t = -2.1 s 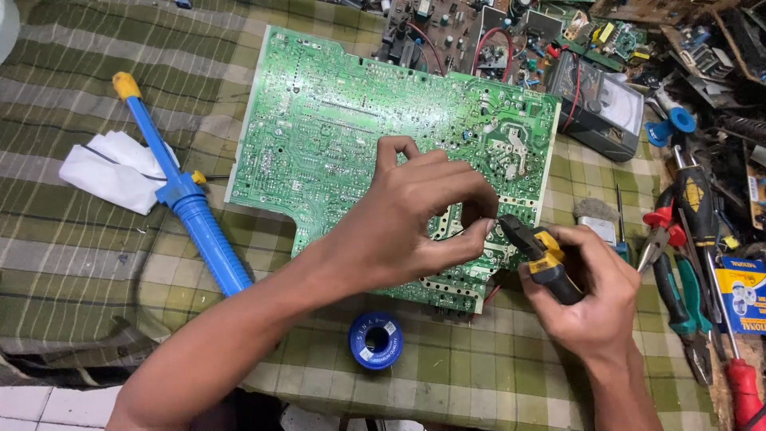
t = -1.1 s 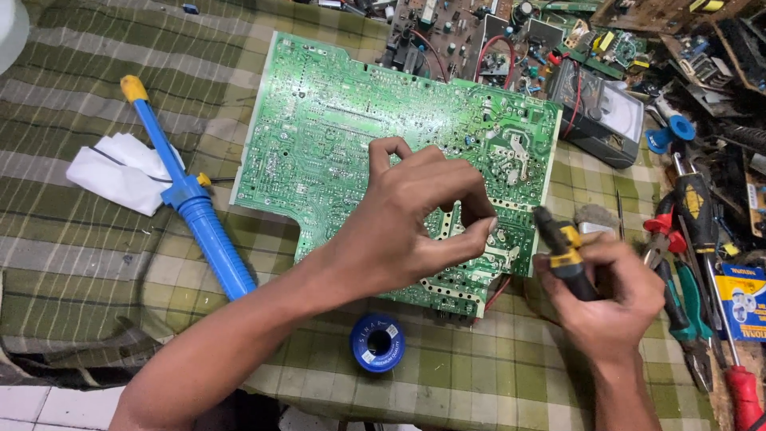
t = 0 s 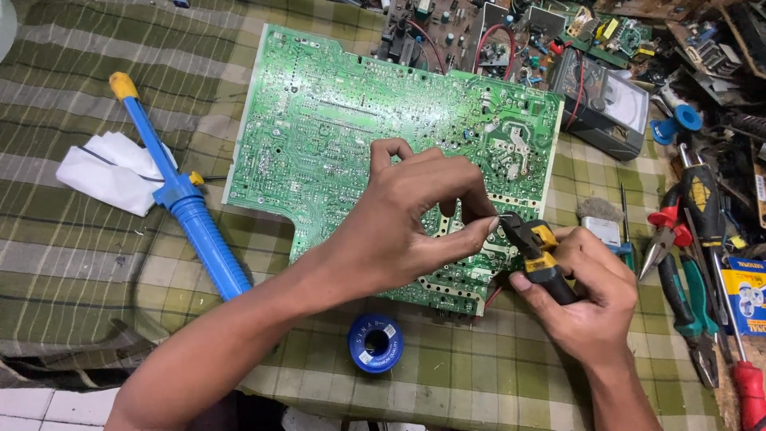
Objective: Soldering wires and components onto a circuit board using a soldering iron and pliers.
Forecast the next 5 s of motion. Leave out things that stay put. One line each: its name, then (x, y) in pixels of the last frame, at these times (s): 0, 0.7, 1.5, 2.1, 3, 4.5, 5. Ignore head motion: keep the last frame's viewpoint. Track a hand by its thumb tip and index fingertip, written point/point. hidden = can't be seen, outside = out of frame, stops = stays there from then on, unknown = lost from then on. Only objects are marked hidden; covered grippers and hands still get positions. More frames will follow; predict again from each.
left hand: (494, 233)/(479, 224) (493, 232)/(493, 218) (500, 228)/(499, 212) (499, 228)/(495, 216) (498, 228)/(499, 211) (498, 234)/(497, 215) (499, 235)/(499, 222)
right hand: (514, 273)/(541, 271) (520, 281)/(539, 281) (517, 277)/(527, 269) (519, 273)/(526, 266) (519, 275)/(528, 265) (527, 267)/(553, 222) (518, 266)/(547, 231)

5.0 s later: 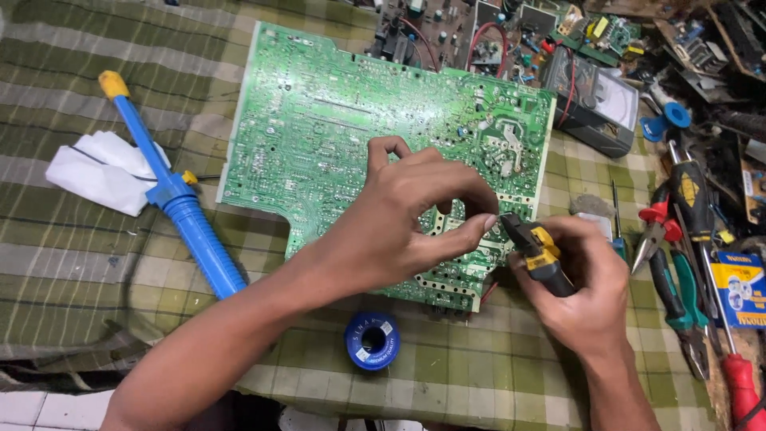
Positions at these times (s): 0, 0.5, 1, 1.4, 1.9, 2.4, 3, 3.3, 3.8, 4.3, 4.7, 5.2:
yellow and black cutting pliers: (537, 250) (532, 249) (531, 251) (532, 248) (541, 247) (514, 250) (514, 247) (610, 218) (555, 220) (548, 233) stops
short thin wire piece: (498, 217) (496, 212) (495, 215) (486, 214) (494, 211) (486, 204) (486, 198) (488, 216) (493, 245) (497, 273) (503, 272) (499, 286)
left hand: (493, 229)/(493, 217) (489, 228)/(492, 210) (488, 231)/(490, 213) (480, 223)/(480, 219) (489, 222)/(488, 219) (481, 216)/(478, 213) (478, 217)/(474, 208) (474, 219)/(467, 223) (487, 241)/(486, 229) (489, 281)/(486, 261) (494, 278)/(487, 262) (492, 295)/(490, 278)
right hand: (512, 261)/(540, 226) (507, 263)/(548, 280) (505, 268)/(541, 280) (521, 254)/(551, 272) (551, 249)/(568, 281) (507, 280)/(518, 290) (503, 268)/(543, 299) (599, 230)/(577, 229) (553, 240)/(571, 225) (504, 280)/(512, 268) (511, 281)/(528, 261) (503, 289)/(507, 285)

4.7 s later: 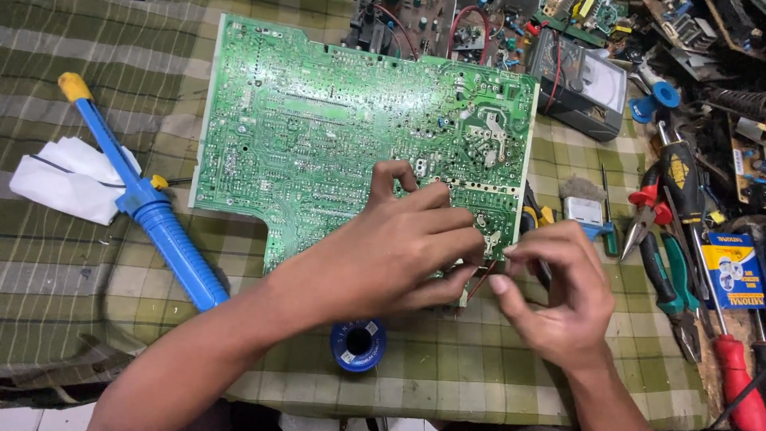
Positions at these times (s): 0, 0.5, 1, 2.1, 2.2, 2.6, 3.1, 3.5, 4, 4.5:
left hand: (475, 274)/(468, 257) (474, 291)/(472, 273) (477, 286)/(470, 269) (479, 284)/(461, 270) (476, 288)/(462, 270) (485, 258)/(472, 273) (528, 270)/(516, 277) (501, 291)/(496, 306) (502, 297)/(498, 318) (474, 320)/(464, 314)
right hand: (495, 274)/(511, 253) (487, 283)/(492, 278) (489, 287)/(498, 272) (485, 280)/(494, 265) (487, 280)/(493, 265) (503, 265)/(495, 274) (532, 269)/(524, 281) (523, 287)/(513, 293) (511, 293)/(504, 298) (497, 292)/(493, 285)

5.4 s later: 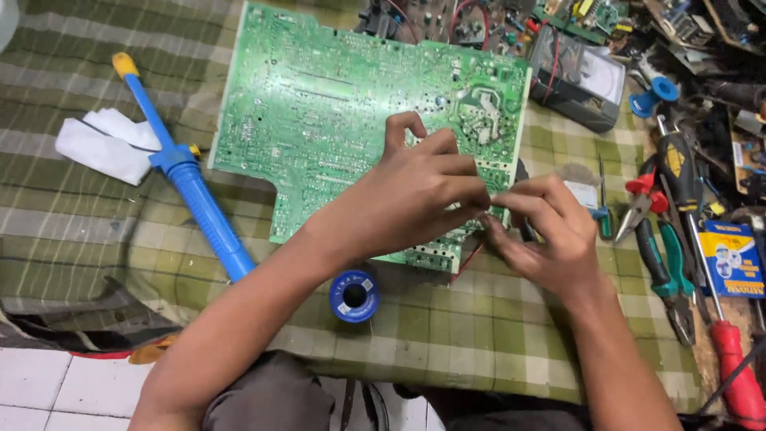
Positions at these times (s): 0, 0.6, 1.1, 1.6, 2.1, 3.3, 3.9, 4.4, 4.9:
blue spool of solder wire: (354, 296) (356, 295) (596, 170) (578, 186) stops
orange-handled soldering iron: outside outside outside outside outside hidden (569, 270) (552, 269) (547, 269)
left hand: (481, 218)/(475, 200) (449, 178)/(447, 170) (464, 192)/(463, 190) (437, 196)/(443, 198) (431, 189)/(432, 183) (401, 190)/(408, 187) (419, 192)/(424, 194) stops
right hand: (484, 217)/(497, 195) (359, 309)/(361, 283) (601, 174)/(616, 159) (599, 174)/(615, 161) (657, 143)/(671, 146) unknown

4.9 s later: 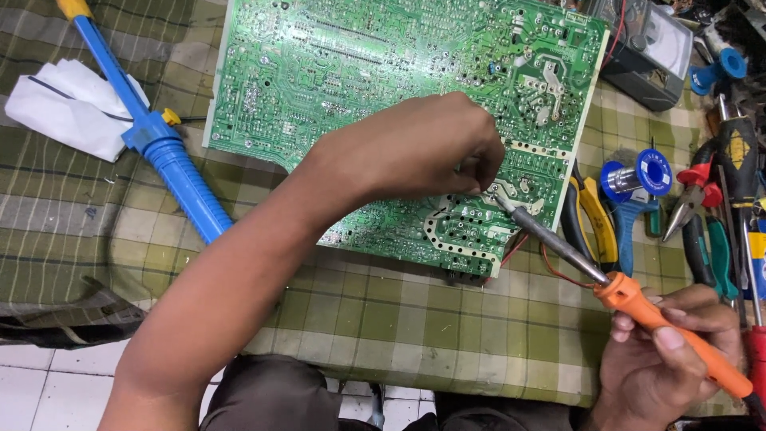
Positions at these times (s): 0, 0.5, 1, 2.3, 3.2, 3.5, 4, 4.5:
orange-handled soldering iron: (621, 293) (626, 295) (621, 299) (625, 301) (630, 301) (621, 301) (655, 301) outside
left hand: (467, 189)/(477, 193) (468, 187)/(478, 193) (470, 188)/(479, 195) (470, 186)/(478, 190) (468, 184)/(476, 191) (469, 182)/(478, 194) (477, 179)/(482, 185) (477, 162)/(487, 165)
right hand: (664, 327)/(674, 326) (668, 328)/(679, 327) (664, 335)/(674, 336) (669, 340)/(683, 339) (670, 343)/(686, 343) (664, 341)/(678, 342) (694, 352)/(709, 346) outside

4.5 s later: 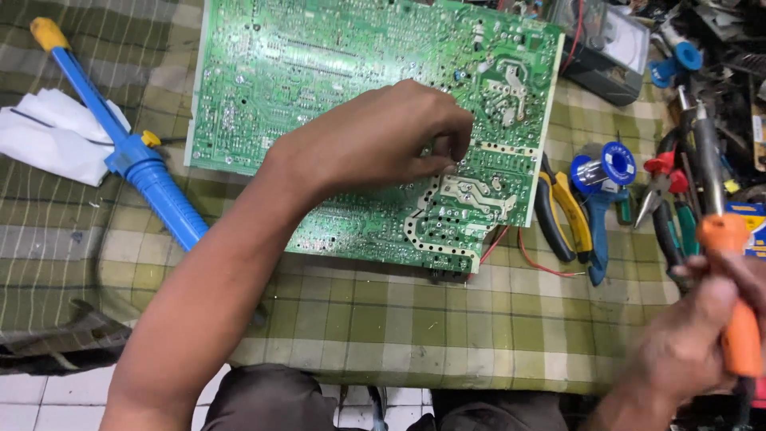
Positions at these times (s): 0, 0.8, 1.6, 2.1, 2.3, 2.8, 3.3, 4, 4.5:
blue spool of solder wire: (602, 169) (612, 175) (568, 212) (568, 154) (568, 155) (541, 152) (431, 121) (426, 142) (419, 141)
orange-handled soldering iron: (723, 236) (698, 141) (651, 135) (682, 140) (659, 132) (709, 125) (651, 245) (602, 270) (592, 270)
left hand: (442, 163)/(451, 166) (459, 167)/(457, 159) (547, 276)/(563, 175) (563, 201)/(581, 115) (562, 197)/(578, 111) (535, 206)/(584, 101) (426, 160)/(463, 100) (422, 179)/(451, 132) (415, 177)/(447, 127)
right hand: (721, 280)/(730, 263) (650, 169)/(649, 159) (624, 202)/(630, 210) (643, 226)/(658, 181) (599, 197)/(625, 180) (681, 175)/(681, 163) (684, 282)/(699, 278) (639, 300)/(651, 296) (629, 298)/(640, 297)

